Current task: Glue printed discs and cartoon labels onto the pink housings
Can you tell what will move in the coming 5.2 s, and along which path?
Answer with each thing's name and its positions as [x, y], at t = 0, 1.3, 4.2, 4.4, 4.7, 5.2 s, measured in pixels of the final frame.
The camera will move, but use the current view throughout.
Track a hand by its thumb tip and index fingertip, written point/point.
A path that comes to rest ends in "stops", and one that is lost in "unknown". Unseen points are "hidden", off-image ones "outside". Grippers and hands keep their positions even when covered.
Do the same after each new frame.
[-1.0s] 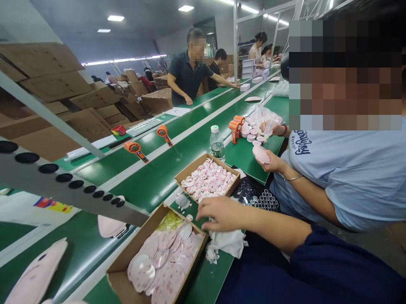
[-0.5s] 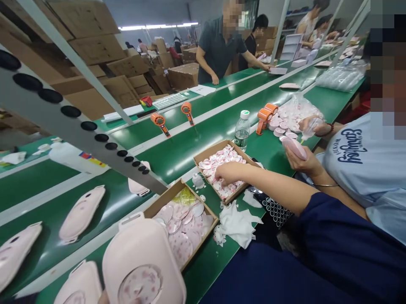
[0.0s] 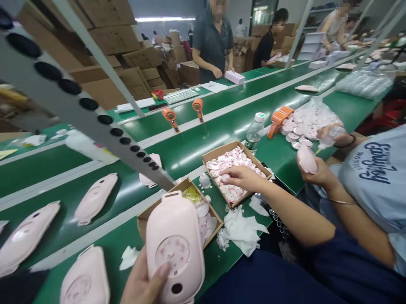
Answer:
pink plastic housing: hidden [195, 248] [208, 140] stops
pink plastic housing: [96, 198] [96, 198] outside hidden outside outside
white cartoon label: [223, 178] [190, 266] hidden hidden hidden hidden
right hand: [224, 184]/[219, 180] [198, 266]/[200, 203] [214, 270]/[200, 249] outside/[169, 261] outside/[174, 287] outside

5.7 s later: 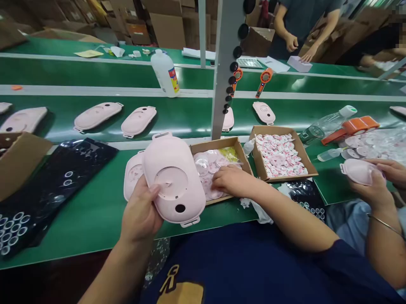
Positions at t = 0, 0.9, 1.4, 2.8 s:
pink plastic housing: [173, 179] [207, 162] [224, 169] [179, 189]
pink printed disc: hidden [219, 164] [227, 181] [177, 192]
left hand: [162, 178]/[161, 163] [206, 175]/[193, 149] [219, 180]/[209, 157] [177, 189]/[161, 168]
right hand: [218, 188]/[213, 190] [228, 165]/[230, 172] [238, 180]/[243, 191] [246, 150]/[250, 144]

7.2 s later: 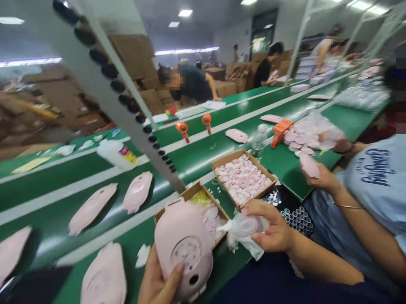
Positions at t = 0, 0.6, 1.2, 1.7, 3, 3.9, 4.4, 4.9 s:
pink plastic housing: [183, 247] [191, 235] [192, 239] [195, 243] [200, 248] [158, 259] [161, 250] [164, 242]
small clear glue bottle: [246, 225] [236, 241] [243, 248] [245, 250] [247, 256] [231, 176] [213, 181] [217, 185]
pink printed disc: [187, 253] [199, 251] [201, 255] [204, 259] [201, 252] [153, 262] [157, 253] [161, 245]
left hand: [180, 250]/[166, 230] [193, 265]/[171, 236] [194, 270]/[171, 236] [197, 273]/[176, 238] [196, 259]/[180, 229] [157, 259]/[139, 243] unknown
right hand: [249, 237]/[241, 214] [242, 242]/[222, 233] [249, 246]/[227, 238] [252, 251]/[231, 243] [254, 260]/[233, 245] [233, 184]/[223, 180] [216, 193]/[209, 181] [248, 173]/[249, 170]

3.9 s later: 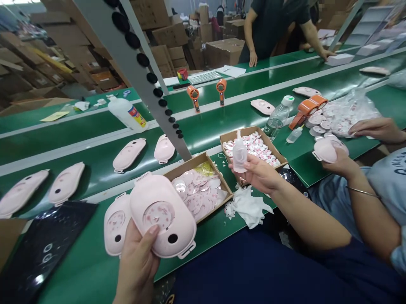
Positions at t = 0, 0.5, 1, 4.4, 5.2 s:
pink plastic housing: [162, 215] [165, 209] [168, 204] [184, 232] [205, 218]
small clear glue bottle: [239, 155] [220, 158] [223, 161] stops
pink printed disc: [158, 217] [162, 211] [166, 206] [182, 234] [206, 215]
right hand: [240, 163]/[230, 157] [221, 169]/[215, 157] [257, 155]/[258, 152] unknown

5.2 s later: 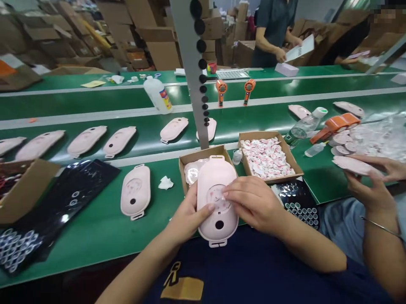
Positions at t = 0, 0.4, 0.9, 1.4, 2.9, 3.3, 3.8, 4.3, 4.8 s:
pink plastic housing: [217, 201] [216, 200] [218, 201] [214, 199] [162, 134] stops
pink plastic housing: [135, 191] [135, 191] [135, 191] [135, 191] [129, 197] [144, 192] [168, 185] [188, 188] [190, 189]
small clear glue bottle: [237, 156] [237, 156] [237, 156] [237, 156] [237, 156] [238, 155] [241, 148] [221, 196] [222, 197]
pink printed disc: [218, 198] [217, 198] [219, 200] [216, 198] [161, 132] stops
white cartoon label: hidden [231, 197] [224, 202] [221, 201] [161, 132] stops
left hand: [214, 202]/[211, 176] [214, 201]/[210, 176] [216, 205]/[211, 177] [214, 204]/[208, 175] [133, 194]/[129, 197] unknown
right hand: [234, 204]/[225, 202] [236, 199]/[230, 197] [227, 201]/[220, 203] [217, 201]/[215, 197] [243, 180]/[235, 174] [240, 159]/[241, 151] [234, 154]/[237, 145] [222, 197]/[210, 184] [222, 196]/[209, 186]

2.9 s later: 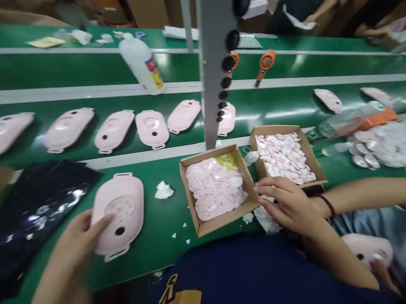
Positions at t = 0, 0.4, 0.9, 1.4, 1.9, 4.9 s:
pink plastic housing: [118, 215] [137, 214] [171, 212] [202, 219] [205, 221] hidden
small clear glue bottle: [251, 157] [252, 156] [265, 155] [250, 234] [252, 237] [250, 165]
right hand: [267, 198]/[258, 191] [254, 162]/[256, 151] [255, 163]/[259, 151] [254, 239]/[237, 222] [257, 242]/[237, 228] [276, 159]/[272, 152]

